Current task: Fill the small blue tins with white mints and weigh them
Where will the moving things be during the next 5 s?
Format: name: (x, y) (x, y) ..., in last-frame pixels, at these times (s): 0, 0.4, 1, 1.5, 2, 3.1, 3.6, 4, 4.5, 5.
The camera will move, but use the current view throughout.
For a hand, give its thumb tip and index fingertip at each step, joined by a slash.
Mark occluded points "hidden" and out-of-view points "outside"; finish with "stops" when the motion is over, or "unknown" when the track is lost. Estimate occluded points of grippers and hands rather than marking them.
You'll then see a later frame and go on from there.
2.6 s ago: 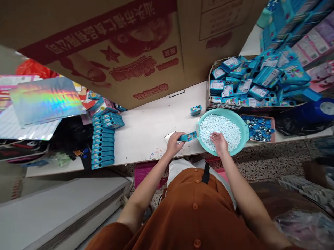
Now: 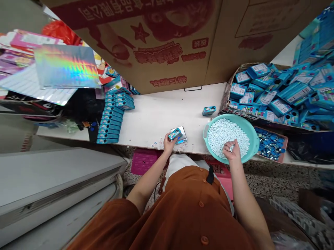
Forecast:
small blue tin: (174, 134) (175, 132) (176, 132) (176, 132) (176, 132) (214, 135) (217, 137) (215, 137) (187, 134) (174, 132)
left hand: (177, 137)/(172, 133) (177, 136)/(173, 130) (170, 143)/(163, 137) (170, 144)/(164, 138) (173, 141)/(167, 135) (208, 139)/(218, 133) (211, 138)/(218, 133) (210, 139)/(217, 134) (189, 137)/(184, 131) (176, 137)/(170, 129)
right hand: (236, 138)/(234, 145) (235, 139)/(235, 146) (232, 138)/(231, 140) (233, 142)/(227, 138) (235, 143)/(231, 139) unknown

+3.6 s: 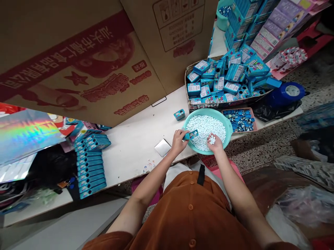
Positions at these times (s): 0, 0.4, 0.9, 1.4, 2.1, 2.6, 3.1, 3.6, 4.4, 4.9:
small blue tin: (191, 135) (190, 137) (166, 145) (156, 148) stops
left hand: (187, 139)/(190, 131) (187, 140)/(191, 133) (169, 147)/(164, 144) (161, 152)/(152, 147) (161, 166)/(152, 164) (160, 161)/(150, 158) (159, 162)/(150, 160) (155, 164)/(148, 161) (154, 165)/(149, 162) (149, 164)/(145, 161)
right hand: (213, 136)/(212, 134) (213, 135)/(212, 134) (214, 135)/(213, 133) (211, 134)/(210, 132) (216, 133)/(213, 132) (210, 134)/(210, 133) (207, 138)/(209, 135) (204, 140)/(206, 140) (193, 137)/(194, 136) (157, 147)/(157, 148)

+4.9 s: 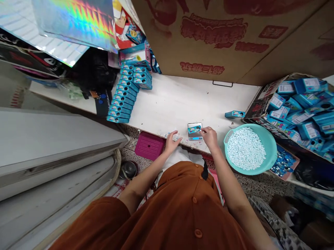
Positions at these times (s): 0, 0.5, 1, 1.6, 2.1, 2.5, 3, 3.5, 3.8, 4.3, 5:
small blue tin: (194, 129) (194, 129) (194, 129) (194, 129) (194, 129) (194, 129) (194, 129) (194, 129) (194, 129) (194, 127) (143, 86)
left hand: (181, 138)/(178, 132) (175, 138)/(173, 132) (177, 136)/(176, 130) (181, 140)/(181, 134) (185, 142)/(185, 137) (182, 142)/(182, 137) (178, 140)/(178, 135) (181, 135)/(181, 130) (188, 132)/(188, 126) (191, 129)/(192, 124) (140, 89)/(143, 83)
right hand: (201, 131)/(199, 131) (197, 129)/(197, 128) (235, 143)/(235, 142) (239, 155)/(237, 154) (234, 151)/(234, 151) (234, 147)/(232, 147) (201, 130)/(200, 129) (237, 147)/(236, 147) (241, 152)/(240, 152) (239, 155)/(240, 154) (230, 151)/(230, 152)

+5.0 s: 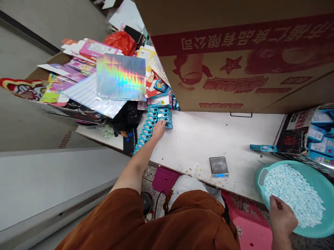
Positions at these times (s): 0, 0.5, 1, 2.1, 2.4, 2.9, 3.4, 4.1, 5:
small blue tin: (263, 148) (263, 148) (261, 151) (220, 166) (220, 166) (220, 167) (287, 207) (308, 218) (297, 208)
left hand: (164, 128)/(166, 123) (243, 151)/(247, 141) (259, 155)/(258, 150) (214, 185)/(208, 170) (212, 189)/(205, 177) (218, 174)/(212, 163) (277, 206)/(284, 199) (299, 216)/(313, 214) (295, 210)/(305, 207)
right hand: (272, 198)/(272, 197) (283, 204)/(280, 201) (293, 216)/(290, 210) (291, 216)/(287, 210) (292, 218)/(288, 212) (295, 223)/(291, 217) (319, 217)/(302, 206) (303, 201)/(303, 199) (301, 200)/(300, 196)

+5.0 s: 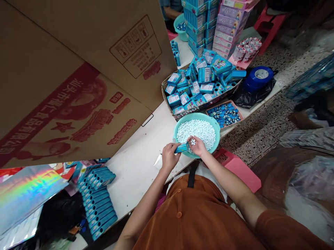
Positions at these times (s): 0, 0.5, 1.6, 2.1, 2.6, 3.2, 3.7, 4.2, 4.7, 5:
small blue tin: (182, 148) (177, 152) (157, 164) stops
handful of white mints: (193, 142) (198, 142) (199, 145) (199, 143) (201, 143) (200, 143) hidden hidden hidden hidden
left hand: (180, 151)/(181, 145) (180, 156)/(173, 153) (159, 167)/(155, 165) (163, 178)/(154, 176) (164, 187)/(159, 185) (164, 185)/(159, 184) (163, 186)/(158, 185) (156, 194)/(152, 193) (153, 200)/(149, 199) (152, 196)/(149, 195)
right hand: (194, 137)/(192, 135) (199, 137)/(196, 136) (200, 140)/(197, 139) (200, 138)/(197, 138) (201, 138)/(198, 137) (200, 140)/(197, 139) (190, 138)/(190, 138) (154, 164)/(152, 162) (158, 160)/(157, 155) (182, 144)/(182, 141)

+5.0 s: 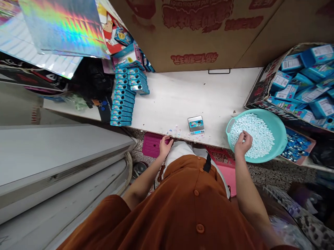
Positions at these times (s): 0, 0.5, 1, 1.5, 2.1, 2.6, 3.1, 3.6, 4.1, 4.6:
small blue tin: (196, 124) (196, 124) (196, 124) (167, 116) (137, 94) stops
left hand: (172, 140)/(170, 137) (176, 143)/(174, 139) (193, 136)/(189, 126) (161, 119)/(165, 113) (136, 96)/(138, 87) unknown
right hand: (242, 134)/(242, 131) (239, 138)/(241, 135) (243, 138)/(242, 135) (240, 144)/(241, 143) (228, 148)/(229, 149) unknown

